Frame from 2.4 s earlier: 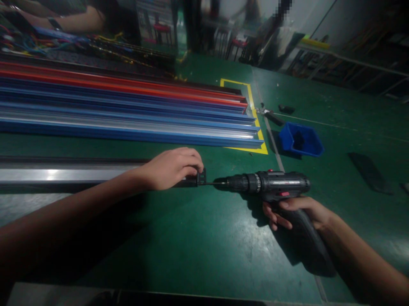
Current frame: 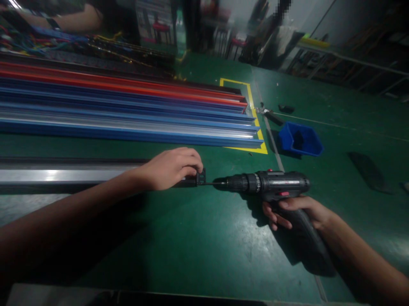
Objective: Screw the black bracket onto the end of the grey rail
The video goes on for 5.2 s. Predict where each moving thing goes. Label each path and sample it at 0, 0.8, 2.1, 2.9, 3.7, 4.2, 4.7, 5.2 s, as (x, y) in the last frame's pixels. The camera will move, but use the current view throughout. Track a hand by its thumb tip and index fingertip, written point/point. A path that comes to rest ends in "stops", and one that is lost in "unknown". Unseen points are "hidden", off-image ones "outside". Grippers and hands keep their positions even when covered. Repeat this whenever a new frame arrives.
right hand: (282, 205)/(269, 212) (281, 205)/(269, 211) (283, 203)/(268, 209) (282, 202)/(267, 209) (282, 203)/(267, 209) (285, 208)/(259, 201) (285, 208)/(265, 209) (283, 209)/(270, 213)

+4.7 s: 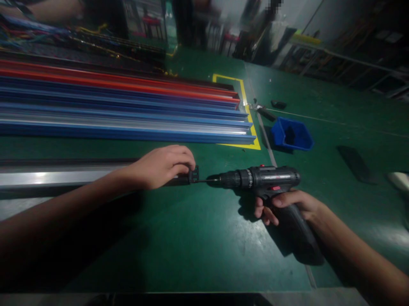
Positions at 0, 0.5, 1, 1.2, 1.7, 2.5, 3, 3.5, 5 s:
right hand: (276, 202)/(258, 204) (275, 203)/(262, 207) (275, 202)/(266, 210) (275, 202)/(267, 210) (275, 201)/(263, 209) stops

